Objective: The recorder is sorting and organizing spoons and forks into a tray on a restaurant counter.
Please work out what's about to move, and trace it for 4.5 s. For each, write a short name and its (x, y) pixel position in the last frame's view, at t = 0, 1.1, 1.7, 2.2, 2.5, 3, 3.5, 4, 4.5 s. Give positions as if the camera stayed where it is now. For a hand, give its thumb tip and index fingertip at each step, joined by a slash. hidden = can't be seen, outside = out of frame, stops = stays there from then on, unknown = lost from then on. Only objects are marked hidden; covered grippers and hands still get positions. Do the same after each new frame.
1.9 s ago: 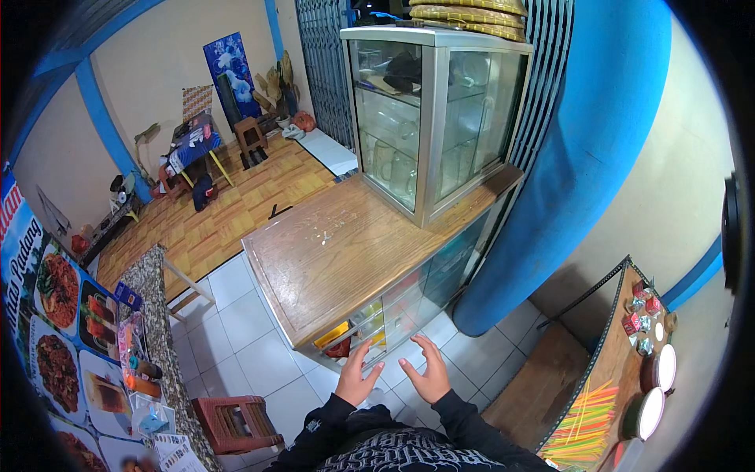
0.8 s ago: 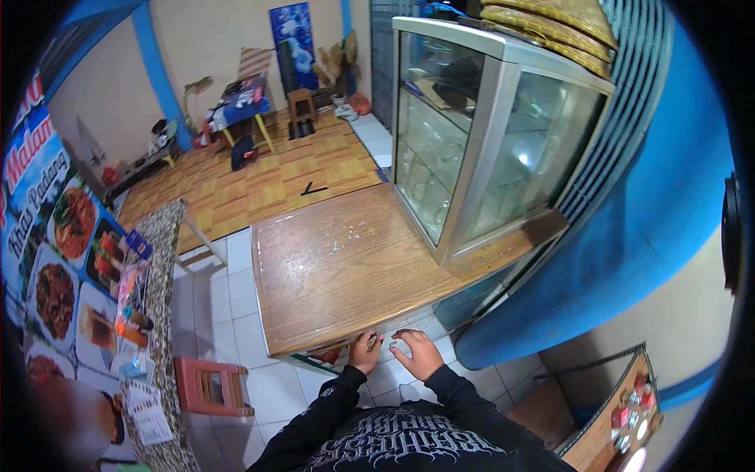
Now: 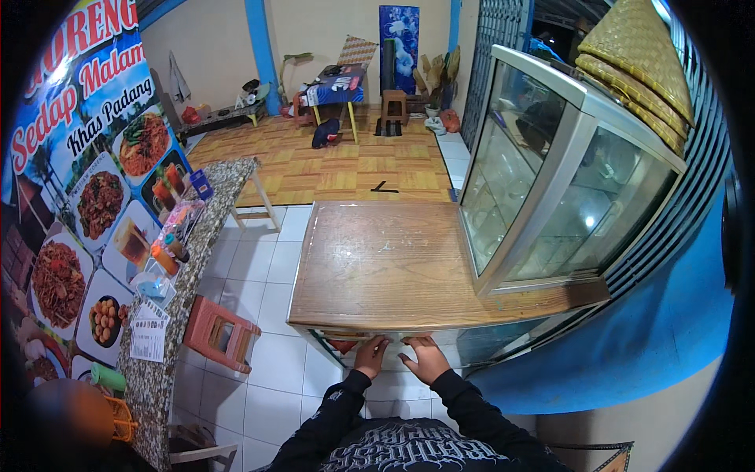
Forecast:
sliding glass cabinet door: (419, 347) (398, 351) (378, 352) (372, 351) (376, 351) stops
left hand: (387, 341)/(387, 338) (367, 342)/(366, 337) (343, 342)/(343, 338) (335, 342)/(333, 336) (341, 342)/(335, 333) (330, 343)/(343, 348) (329, 340)/(345, 337) (325, 340)/(333, 337) (322, 382)/(294, 364)
right hand: (401, 358)/(405, 343) (382, 356)/(387, 343) (366, 362)/(365, 347) (372, 369)/(371, 356) (411, 366)/(413, 362) (489, 338)/(469, 343) (482, 328)/(462, 327) (473, 337)/(448, 336) (377, 389)/(373, 373)

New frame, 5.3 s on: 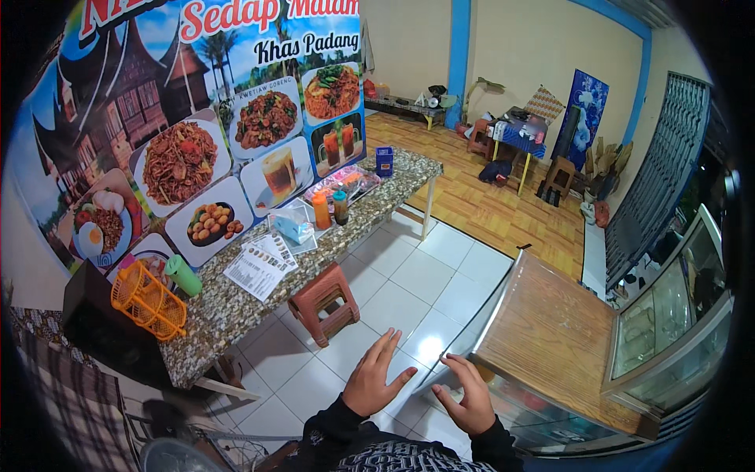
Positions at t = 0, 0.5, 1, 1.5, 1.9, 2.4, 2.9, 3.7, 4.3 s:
left hand: (416, 371)/(396, 333) (352, 336)/(333, 299) (326, 314)/(301, 279) (345, 253)/(323, 226) (356, 230)/(336, 208) (359, 215)/(347, 195) (357, 197)/(347, 179) (374, 167)/(364, 158) (378, 166)/(371, 164)
right hand: (435, 389)/(446, 361) (372, 346)/(381, 317) (343, 300)/(347, 277) (370, 234)/(374, 217) (378, 220)/(383, 204) (367, 206)/(372, 194) (360, 189)/(363, 179) (388, 160)/(388, 151) (394, 162)/(399, 158)

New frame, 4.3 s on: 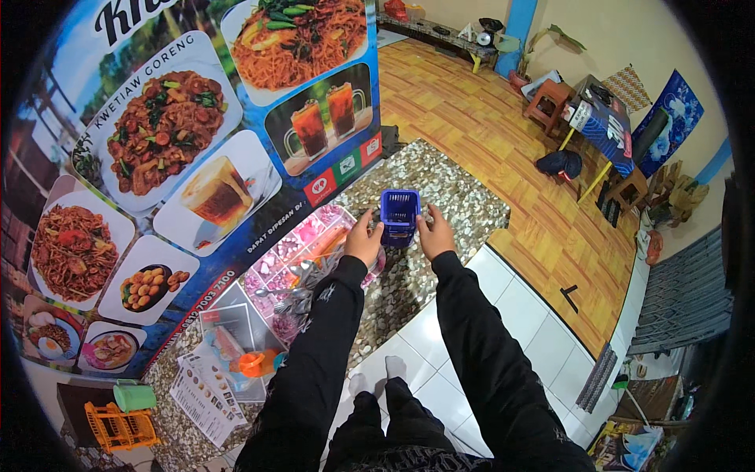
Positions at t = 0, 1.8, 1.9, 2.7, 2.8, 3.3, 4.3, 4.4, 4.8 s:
blue plastic cutlery holder: (399, 217) (334, 339) (333, 340) (333, 343) (333, 343) (333, 342) (326, 350) stops
left hand: (383, 224)/(371, 209) (332, 365)/(324, 353) (332, 365)/(323, 353) (333, 367)/(330, 358) (333, 366)/(332, 359) (331, 365)/(333, 358) (296, 329)/(300, 326) (301, 297)/(302, 295) (312, 288)/(309, 291)
right hand: (417, 216)/(430, 202) (359, 346)/(358, 331) (358, 347)/(357, 332) (362, 343)/(361, 336) (362, 340)/(361, 336) (364, 333)/(362, 331) (340, 303)/(338, 295) (328, 283)/(323, 278) (319, 277)/(310, 280)

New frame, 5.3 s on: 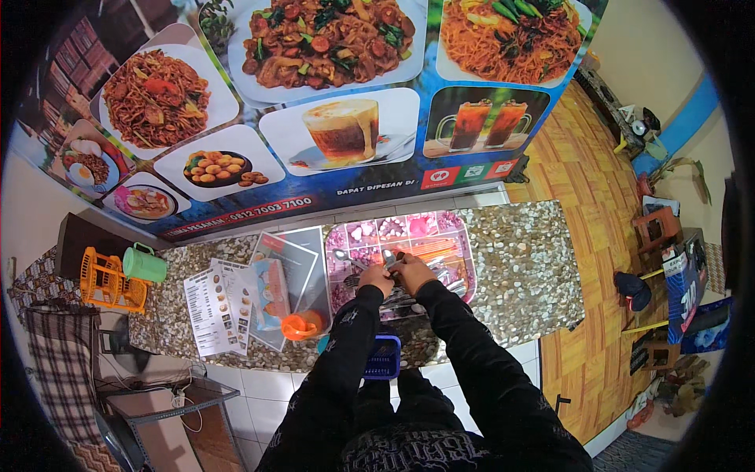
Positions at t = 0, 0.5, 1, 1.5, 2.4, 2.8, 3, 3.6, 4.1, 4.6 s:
bunch of metal spoons: (392, 267) (396, 266) (400, 261) (403, 265) (399, 271) (395, 269) (399, 284) (388, 299) (387, 312) (384, 336)
left hand: (394, 279)/(390, 278) (392, 277)/(392, 275) (395, 282)/(392, 277) (396, 274)/(393, 268) (395, 260)/(394, 255) (394, 252)/(391, 245) (398, 259)/(393, 246) (391, 313)/(386, 294) (386, 328)/(387, 323) (385, 337)/(386, 326)
right hand: (397, 277)/(391, 269) (402, 274)/(395, 267) (404, 273)/(397, 264) (408, 273)/(401, 265) (405, 262)/(402, 251) (398, 255)/(401, 243) (400, 259)/(404, 247) (399, 288)/(400, 268) (389, 309)/(386, 291) (392, 333)/(386, 320)

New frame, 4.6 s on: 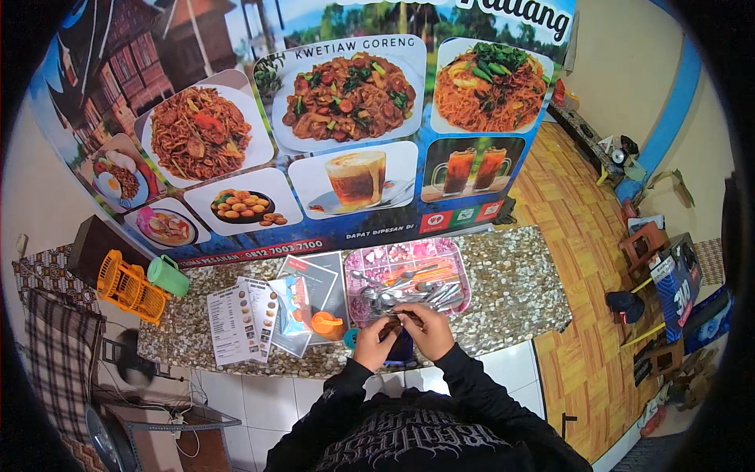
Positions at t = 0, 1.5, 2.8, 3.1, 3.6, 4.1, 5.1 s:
bunch of metal spoons: (396, 327) (398, 341) (394, 347) stops
left hand: (396, 330)/(397, 322) (385, 324)/(394, 331) (378, 327)/(378, 321) (386, 292)/(384, 284) (388, 302)/(390, 292) (385, 298)/(388, 297) (383, 294)/(388, 287)
right hand: (404, 318)/(399, 309) (404, 340)/(402, 331) (408, 332)/(410, 317) (401, 299)/(403, 284) (397, 307)/(397, 297) (398, 307)/(399, 301) (397, 298)/(397, 293)

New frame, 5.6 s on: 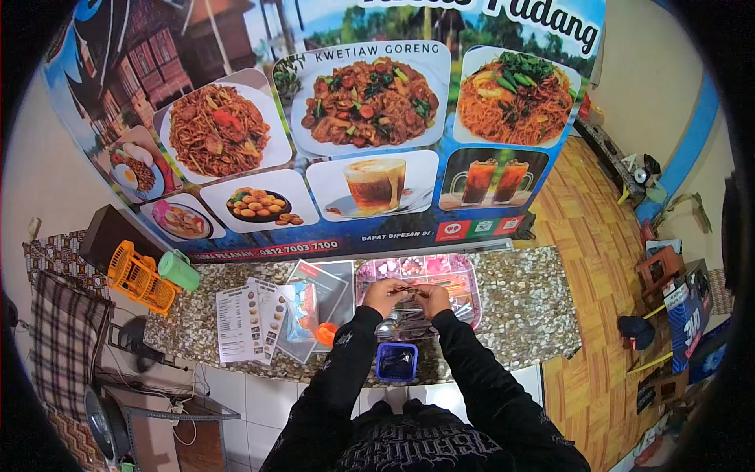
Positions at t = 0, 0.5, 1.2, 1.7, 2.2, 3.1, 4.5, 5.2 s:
bunch of metal spoons: (408, 290) (417, 278) (415, 316) (410, 334) (404, 343) (397, 353) (407, 362) (397, 365)
left hand: (407, 294)/(407, 286) (413, 300)/(411, 284) (409, 332)/(406, 338) (412, 350)/(416, 346) (401, 353)/(400, 347) (394, 351)/(391, 342) (407, 356)/(399, 340) (406, 325)/(404, 319)
right hand: (414, 296)/(416, 294) (415, 275)/(414, 275) (417, 291)/(410, 287) (401, 311)/(408, 330) (396, 341)/(397, 330) (405, 353)/(398, 342) (412, 357)/(413, 349) (427, 338)/(428, 326)

